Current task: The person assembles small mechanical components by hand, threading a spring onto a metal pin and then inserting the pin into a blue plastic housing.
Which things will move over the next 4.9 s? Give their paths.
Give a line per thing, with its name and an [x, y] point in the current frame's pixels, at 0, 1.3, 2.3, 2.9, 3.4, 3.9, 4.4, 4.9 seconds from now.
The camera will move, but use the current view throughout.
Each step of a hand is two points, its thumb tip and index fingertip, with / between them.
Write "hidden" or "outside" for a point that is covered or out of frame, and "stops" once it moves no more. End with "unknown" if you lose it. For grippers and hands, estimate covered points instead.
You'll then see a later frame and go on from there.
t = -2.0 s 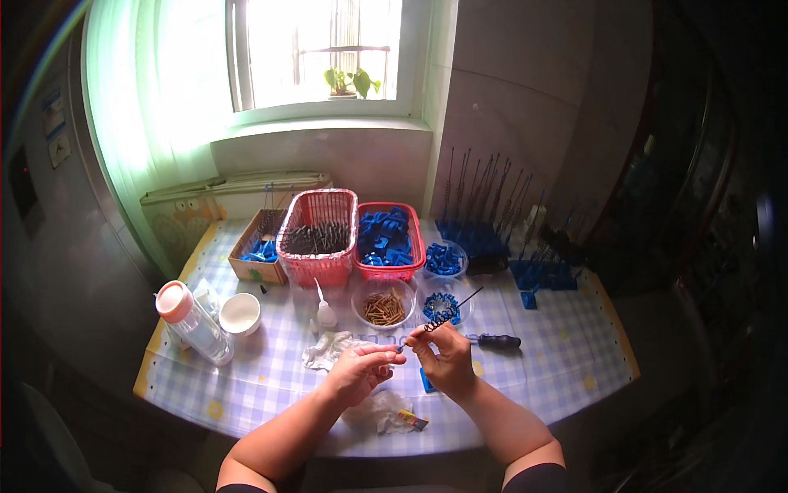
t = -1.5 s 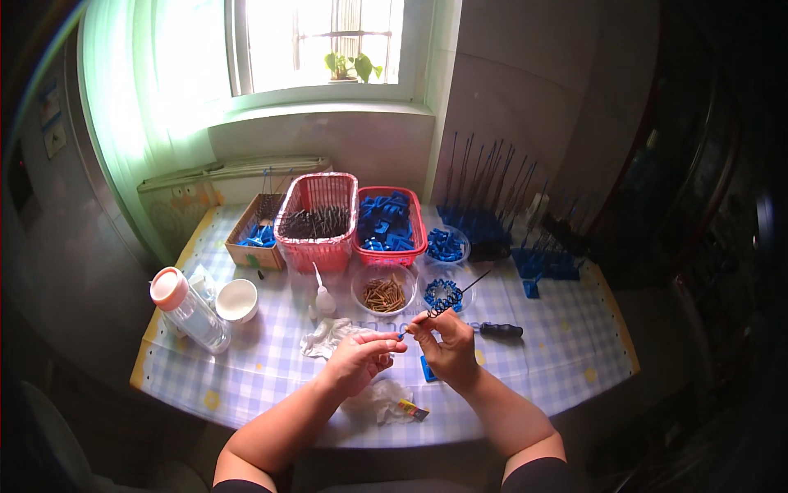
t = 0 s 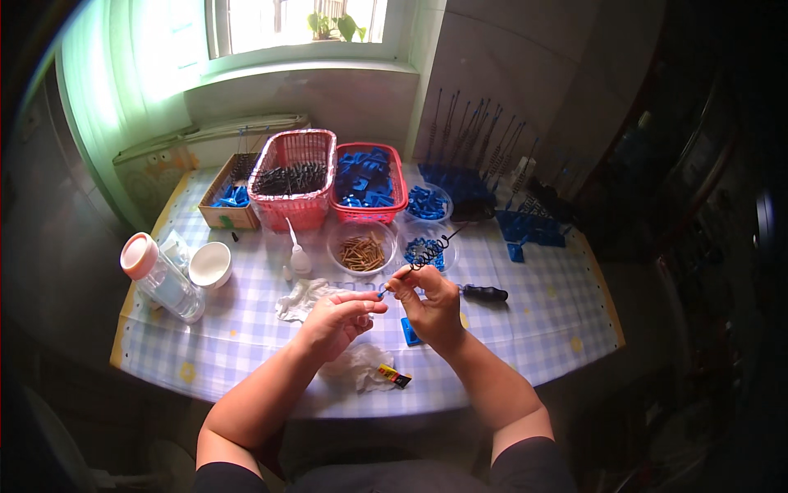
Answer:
black coiled spring rod: [425, 258] [439, 249] [452, 256] stops
small blue plastic cap: [380, 296] [396, 295] [394, 301] [396, 302] [395, 303] [395, 302] hidden hidden
left hand: [369, 304]/[378, 294] [371, 307]/[389, 296] [370, 317]/[391, 301] stops
right hand: [393, 282]/[399, 278] [410, 276]/[412, 275] [412, 286]/[418, 285] stops

